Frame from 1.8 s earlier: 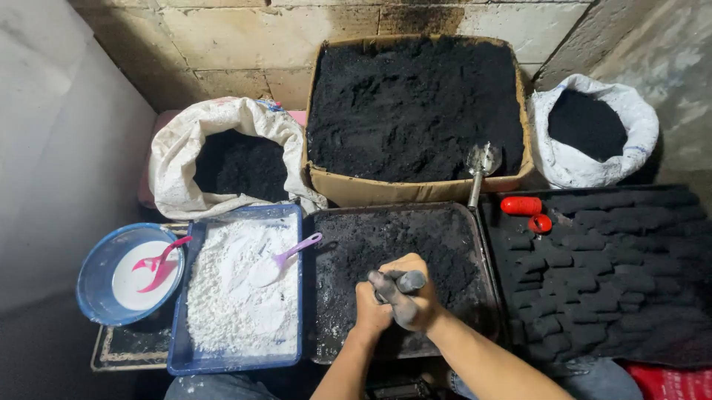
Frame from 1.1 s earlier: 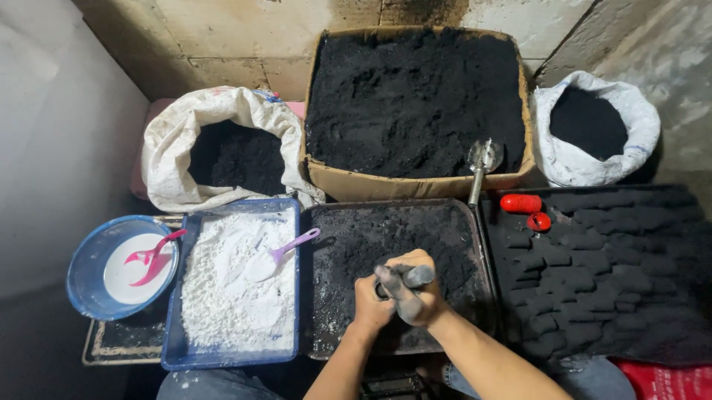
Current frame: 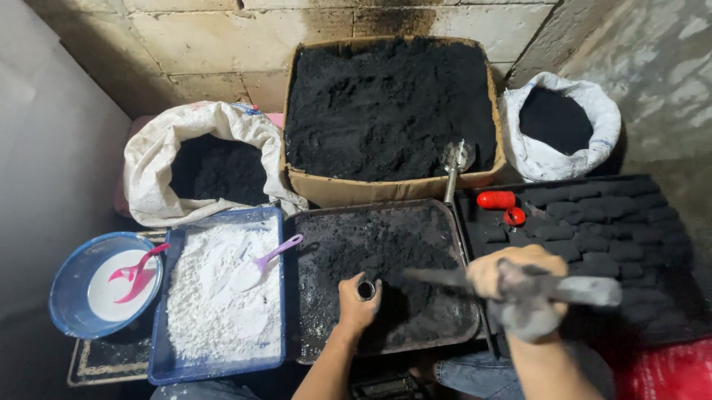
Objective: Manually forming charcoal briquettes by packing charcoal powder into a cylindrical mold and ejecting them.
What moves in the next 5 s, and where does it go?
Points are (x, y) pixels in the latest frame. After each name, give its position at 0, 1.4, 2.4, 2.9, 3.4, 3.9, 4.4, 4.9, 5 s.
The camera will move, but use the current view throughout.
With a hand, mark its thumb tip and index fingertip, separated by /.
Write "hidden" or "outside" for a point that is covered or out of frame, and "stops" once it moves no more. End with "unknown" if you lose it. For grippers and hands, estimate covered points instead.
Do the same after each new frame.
steel tube mold: (366, 291) (362, 289) (362, 289) (364, 294) (355, 293) (362, 309) (370, 306) (374, 317) (375, 317)
long dark plunger rod: (512, 284) (510, 356) (446, 262) (447, 264) (445, 264) (460, 274) (458, 298) (465, 301) (463, 300)
left hand: (381, 279)/(365, 296) (351, 334)/(362, 325) (349, 313)/(330, 308) (349, 287)/(351, 291) (342, 280)/(351, 284) (355, 285)/(372, 297) (364, 284)/(373, 287) (358, 290)/(371, 313) (358, 291)/(371, 311)
right hand: (558, 308)/(516, 298) (516, 371)/(504, 346) (449, 313)/(461, 286) (448, 315)/(460, 290) (446, 317)/(458, 293) (465, 303)/(465, 287) (476, 340)/(473, 325) (479, 337)/(477, 324) (480, 336)/(479, 324)

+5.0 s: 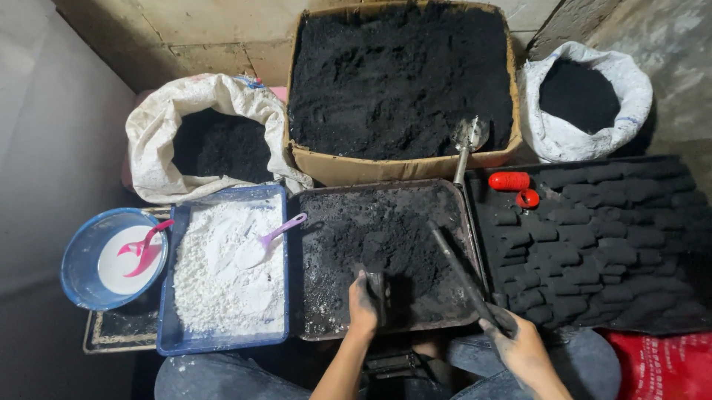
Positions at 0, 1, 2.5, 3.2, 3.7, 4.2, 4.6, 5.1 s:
steel tube mold: (377, 298) (390, 283) (518, 302) (530, 324) stops
long dark plunger rod: (467, 283) (474, 299) hidden hidden outside outside outside outside
left hand: (360, 272)/(373, 292) (374, 264)/(396, 269) (549, 284)/(536, 296) (566, 306)/(551, 318) (563, 307)/(552, 317) stops
right hand: (483, 319)/(482, 308) (495, 339)/(493, 323) unknown

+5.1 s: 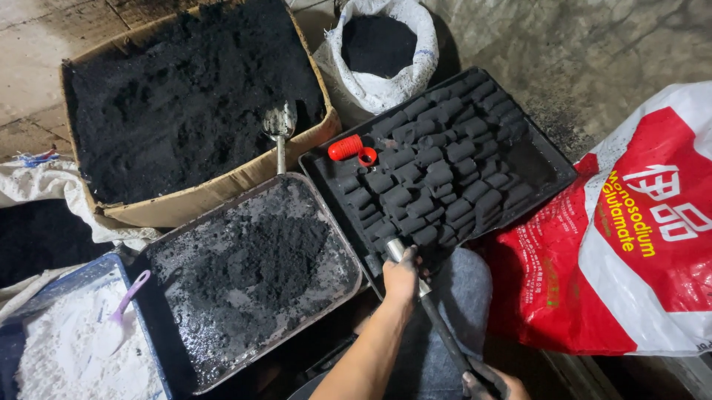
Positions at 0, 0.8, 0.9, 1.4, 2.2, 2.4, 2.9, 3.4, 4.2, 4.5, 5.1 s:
steel tube mold: (408, 268) (410, 265) (409, 265) (410, 265) (414, 266) (415, 267) (419, 279) (430, 288) (247, 307) (200, 320) (192, 324)
long dark plunger rod: (449, 342) (450, 339) (450, 339) (450, 339) (452, 339) (452, 338) (452, 345) (465, 357) (357, 273) (325, 238) (322, 243)
left hand: (414, 246)/(414, 257) (415, 243)/(413, 253) (414, 243)/(412, 253) (416, 243)/(414, 252) (419, 244)/(419, 253) (420, 246)/(419, 256) (427, 255)/(427, 269) (438, 259)/(437, 277) (236, 290)/(250, 300) (210, 314)/(190, 323) (208, 317)/(186, 329)
right hand: (466, 372)/(464, 362) (465, 367)/(463, 357) (464, 367)/(464, 355) (464, 366)/(459, 354) (464, 365)/(459, 351) (464, 366)/(458, 350) (458, 361)/(452, 343) (473, 378)/(470, 364) (380, 314)/(379, 298) (340, 269)/(342, 249) (339, 271)/(349, 260)

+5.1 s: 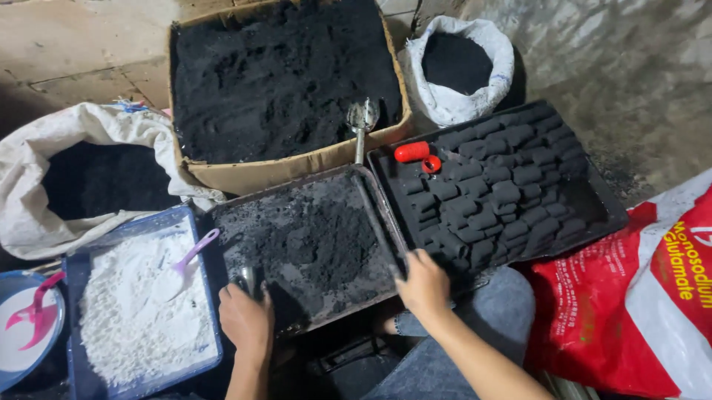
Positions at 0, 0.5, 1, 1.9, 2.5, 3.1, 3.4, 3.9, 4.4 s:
left hand: (263, 285)/(240, 292) (321, 283)/(298, 276) (329, 287)/(311, 278) (390, 287)/(379, 279) (474, 310)/(471, 278) (471, 297)/(469, 268) (471, 293)/(469, 267) (474, 294)/(466, 265) (492, 297)/(473, 273)
right hand: (395, 267)/(405, 258) (451, 264)/(457, 239) (455, 263)/(453, 234) (453, 260)/(447, 248) (480, 297)/(470, 280) (473, 287)/(491, 258) (478, 299)/(484, 261) (490, 295)/(477, 262) (491, 299)/(479, 273)

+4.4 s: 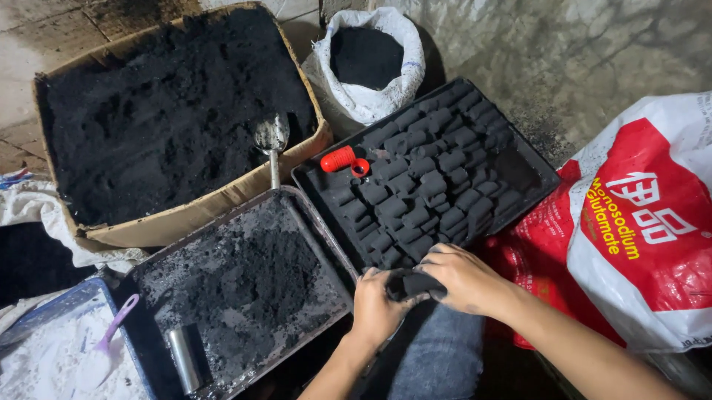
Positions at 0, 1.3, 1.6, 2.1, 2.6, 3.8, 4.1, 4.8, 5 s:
steel tube mold: (184, 359) (184, 359) (184, 359) (184, 359) (184, 359) (200, 343) (210, 339) (246, 330) (246, 333)
left hand: (430, 298)/(410, 275) (413, 273)/(407, 271) (412, 273)/(406, 277) (413, 275)/(406, 279) (391, 293)/(379, 293) (216, 349)/(206, 369) (219, 343)/(220, 354) (229, 330)/(222, 327) (228, 331)/(218, 326)
right hand: (434, 296)/(418, 272) (483, 210)/(473, 187) (482, 211)/(469, 188) (476, 206)/(468, 183) (463, 203)/(461, 181) (275, 321)/(278, 310) (248, 335)/(251, 329) (271, 342)/(272, 315) (277, 340)/(272, 317)

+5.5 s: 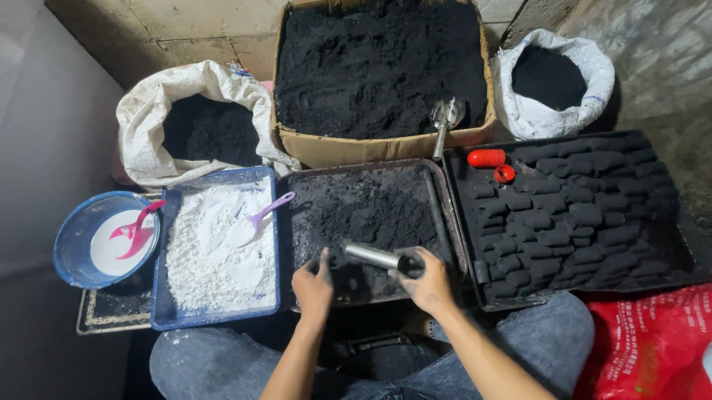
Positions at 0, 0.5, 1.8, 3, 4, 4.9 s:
steel tube mold: (375, 257) (367, 264) (283, 272) (309, 278) (426, 257) (435, 254)
left hand: (327, 252)/(331, 267) (370, 279)/(357, 249) (300, 257)/(298, 264) (325, 261)/(319, 268) (359, 280)/(327, 266) (358, 283)/(333, 263)
right hand: (392, 273)/(394, 252) (368, 274)/(373, 251) (346, 283)/(344, 260) (345, 295)/(347, 262) (408, 269)/(419, 260) (421, 263)/(432, 255)

